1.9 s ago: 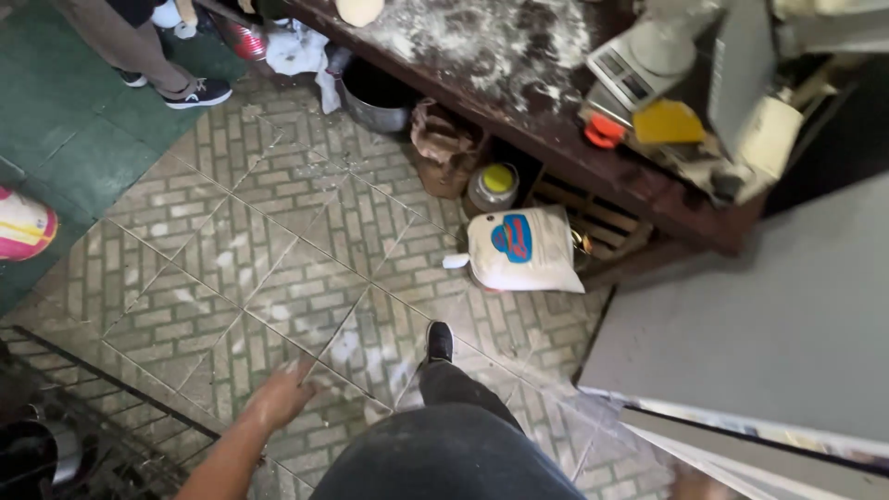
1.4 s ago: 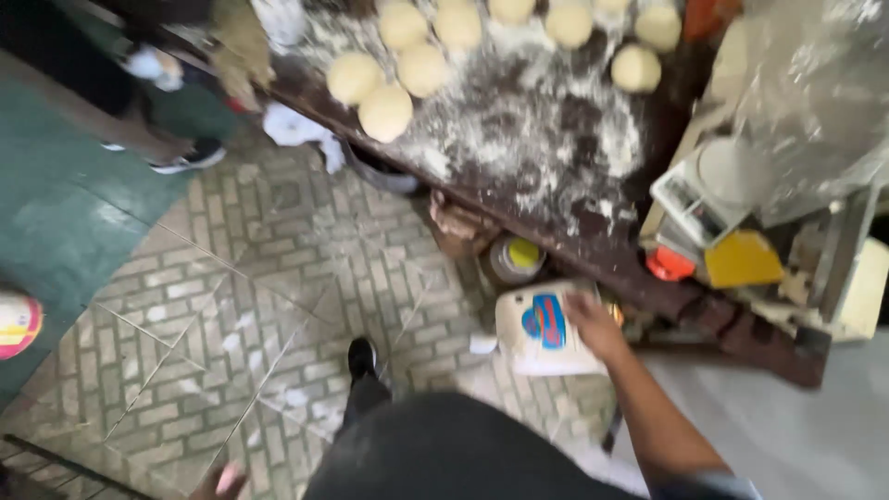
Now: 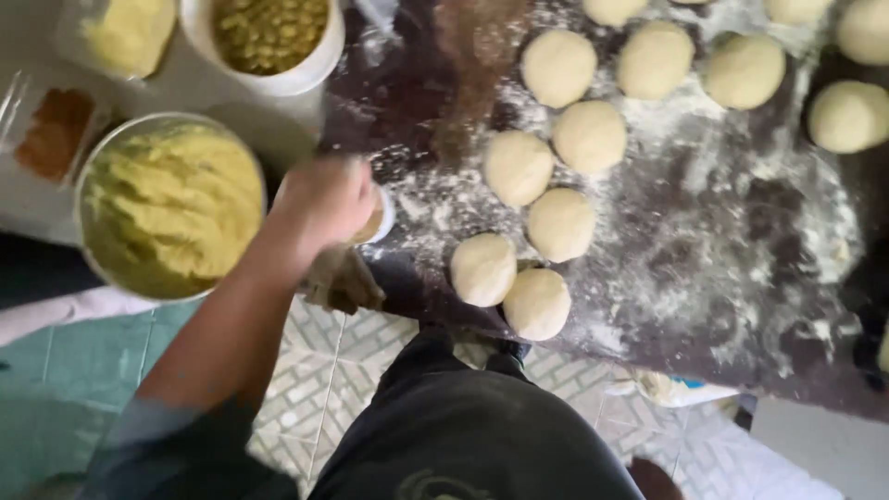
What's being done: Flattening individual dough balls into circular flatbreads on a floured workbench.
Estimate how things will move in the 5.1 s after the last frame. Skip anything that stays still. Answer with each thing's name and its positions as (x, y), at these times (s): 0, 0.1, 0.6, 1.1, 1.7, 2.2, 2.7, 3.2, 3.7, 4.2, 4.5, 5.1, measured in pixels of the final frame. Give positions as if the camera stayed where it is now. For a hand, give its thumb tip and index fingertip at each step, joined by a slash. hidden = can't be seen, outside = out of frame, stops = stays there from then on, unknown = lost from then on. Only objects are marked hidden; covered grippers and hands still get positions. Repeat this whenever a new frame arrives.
pale dough ball: (536, 303) (536, 303) (536, 303) (536, 303) (536, 303) (474, 290) (613, 254) (619, 256) (605, 255) (588, 260) (613, 259) (594, 254)
left hand: (362, 176)/(357, 180) (329, 225)/(324, 218) (258, 221)/(224, 238) (283, 222)/(279, 205) (464, 312)/(444, 300) (464, 287)/(440, 287) (596, 261)/(589, 222) (633, 275)/(618, 252) (602, 292)/(594, 272) (605, 268)/(597, 245) (642, 276)/(619, 259) (218, 236)/(202, 247)
right hand: (625, 463)/(630, 455) (612, 426)/(617, 414) (636, 393)/(639, 377) (591, 306)/(576, 292) (592, 232)/(557, 241) (595, 261)/(585, 253) (619, 259)/(629, 235) (614, 286)/(614, 268) (606, 302)/(605, 273) (607, 287)/(611, 269) (606, 279)/(611, 242) (560, 279)/(562, 255)

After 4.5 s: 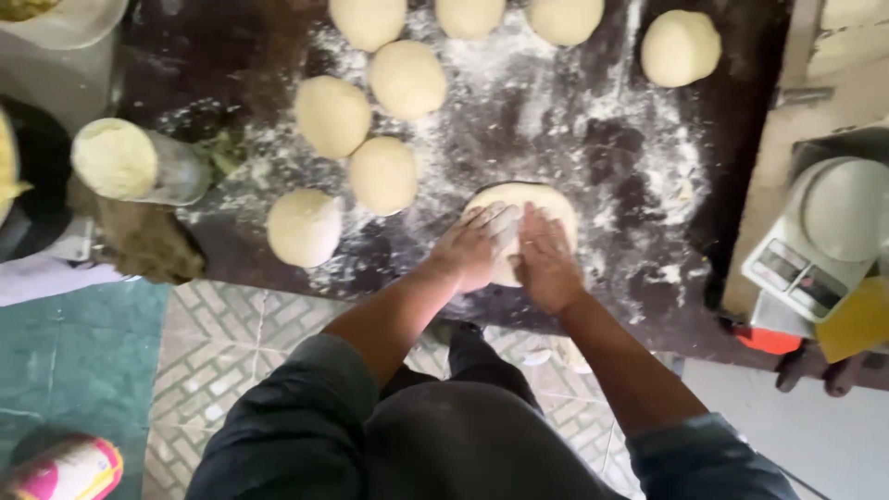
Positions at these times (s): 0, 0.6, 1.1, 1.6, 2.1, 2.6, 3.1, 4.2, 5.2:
pale dough ball: (520, 232) (499, 226) (496, 227) (542, 200) (528, 202) (527, 204) (518, 203) (625, 127) (625, 127)
pale dough ball: (382, 175) (382, 175) (382, 175) (382, 175) (382, 175) (382, 175) (382, 175) (382, 175) (466, 210)
left hand: (526, 246)/(514, 230) (102, 194)/(89, 205) (455, 225)/(459, 219) (510, 206)/(499, 190) (507, 225)/(504, 218) (511, 197)/(502, 191) (485, 240)/(470, 233) (468, 103)/(454, 101) (468, 236)/(480, 199)
right hand: (517, 254)/(523, 215) (455, 250)/(466, 227) (514, 226)/(530, 191) (576, 198)/(585, 169) (544, 227)/(543, 189) (535, 226)/(547, 183) (533, 250)/(530, 223) (664, 185)/(673, 175) (469, 237)/(471, 212)

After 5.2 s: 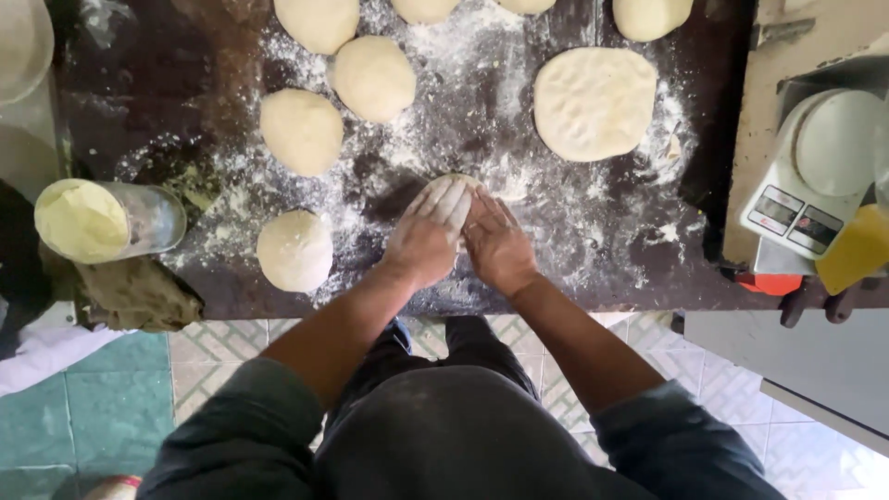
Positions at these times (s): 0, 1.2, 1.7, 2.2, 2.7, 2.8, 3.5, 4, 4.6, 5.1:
pale dough ball: (453, 208) (455, 206) (470, 205) (468, 202) (471, 199) (456, 209) (470, 216) (465, 221) (485, 222) (479, 220)
left hand: (458, 237)/(465, 197) (462, 226)/(465, 190) (439, 199)/(434, 192) (440, 229)/(453, 207) (442, 208)/(440, 202) (428, 220)/(424, 210) (448, 279)/(436, 282) (456, 187)/(458, 165) (134, 241)/(132, 242) (137, 241)/(133, 227)
right hand: (459, 237)/(458, 212) (482, 238)/(480, 199) (499, 200)/(504, 180) (476, 233)/(478, 197) (482, 227)/(484, 187) (483, 231)/(482, 190) (485, 286)/(477, 247) (498, 226)/(506, 192) (527, 234)/(535, 217) (514, 254)/(534, 209)

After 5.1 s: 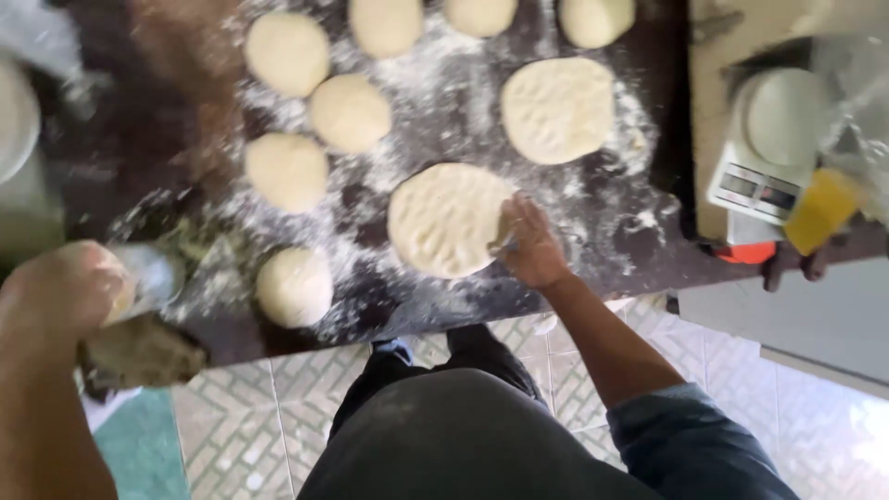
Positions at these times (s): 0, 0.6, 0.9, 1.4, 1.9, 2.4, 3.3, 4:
pale dough ball: (558, 110) (603, 73) (595, 79) (632, 49) (621, 37) (621, 37) hidden hidden
pale dough ball: (451, 219) (463, 191) (463, 191) (463, 191) (469, 183) (538, 137) (571, 87) (571, 87)
pale dough ball: (349, 112) (349, 112) (349, 112) (349, 112) (349, 112) (349, 112) (382, 111) (447, 206)
left hand: (121, 288)/(115, 275) (554, 140)/(556, 122) (547, 130)/(537, 130) (600, 146)/(610, 119) (436, 183)/(414, 188) (494, 135)/(491, 136) (386, 106)/(375, 93) (426, 241)/(446, 194)
right hand: (491, 248)/(503, 202) (587, 141)/(590, 126) (590, 138)/(596, 99) (663, 156)/(662, 151) (513, 189)/(516, 162) (565, 149)/(574, 125) (550, 221)/(548, 204) (453, 237)/(452, 208)

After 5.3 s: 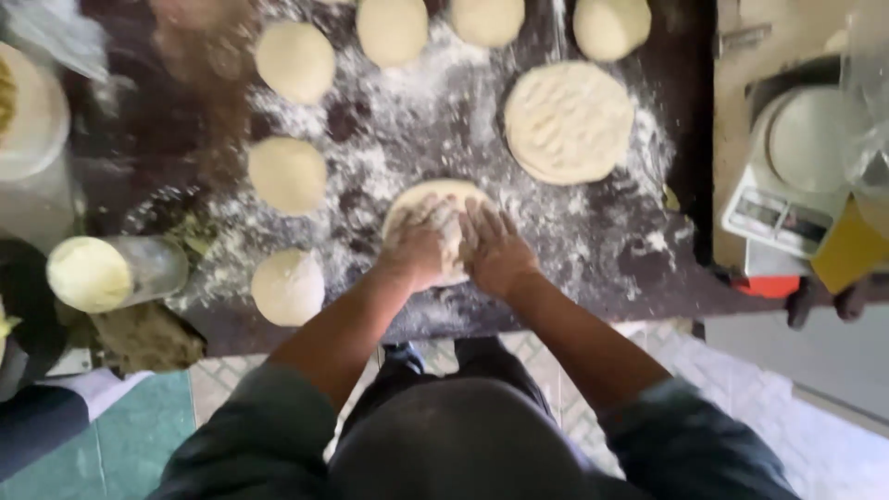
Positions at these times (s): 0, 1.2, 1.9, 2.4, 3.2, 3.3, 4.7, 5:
pale dough ball: (440, 232) (441, 213) (472, 234) (455, 227) (448, 237) (439, 213) (420, 127) (420, 127)
pale dough ball: (288, 286) (288, 286) (288, 286) (288, 286) (288, 286) (288, 286) (290, 323) (423, 267)
left hand: (451, 244)/(452, 221) (417, 286)/(428, 267) (164, 275)/(161, 274) (216, 277)/(225, 264) (418, 243)/(412, 237) (404, 215)/(403, 200) (123, 292)/(112, 297) (303, 255)/(318, 247)
right hand: (462, 258)/(461, 213) (465, 288)/(448, 257) (486, 287)/(480, 267) (429, 297)/(430, 267) (468, 225)/(470, 207) (469, 198)/(467, 165) (306, 330)/(309, 297) (430, 262)/(447, 243)

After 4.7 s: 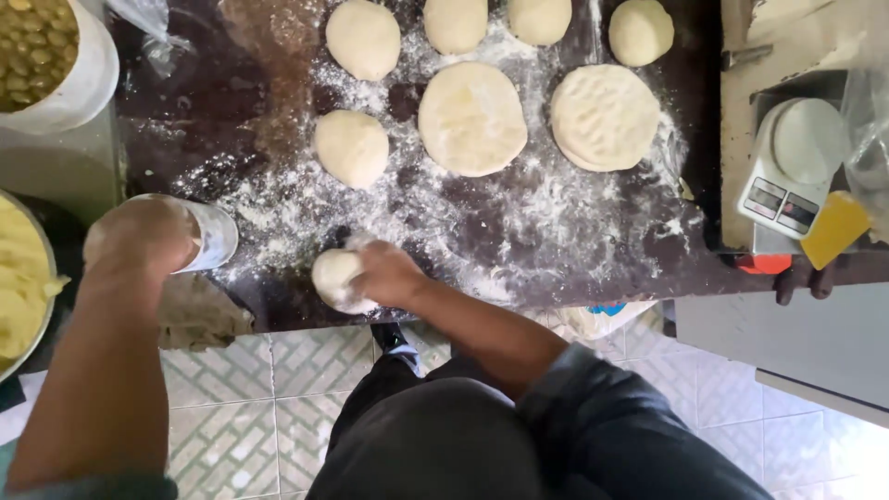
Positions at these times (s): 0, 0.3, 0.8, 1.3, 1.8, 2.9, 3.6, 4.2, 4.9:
pale dough ball: (346, 279) (467, 235) (502, 206) (511, 206) (501, 210) (510, 199) (511, 208) (501, 207) (496, 215)
left hand: (180, 239)/(162, 246) (364, 213)/(373, 208) (477, 215)/(475, 194) (491, 254)/(489, 218) (471, 262)/(461, 250) (498, 227)/(498, 195) (489, 238)/(482, 223) (486, 256)/(478, 242) (159, 211)/(152, 217)
right hand: (357, 288)/(356, 259) (472, 232)/(480, 218) (502, 220)/(501, 192) (513, 252)/(500, 224) (517, 257)/(496, 230) (509, 223)/(498, 192) (509, 236)/(498, 206) (511, 269)/(497, 241) (537, 221)/(538, 212)

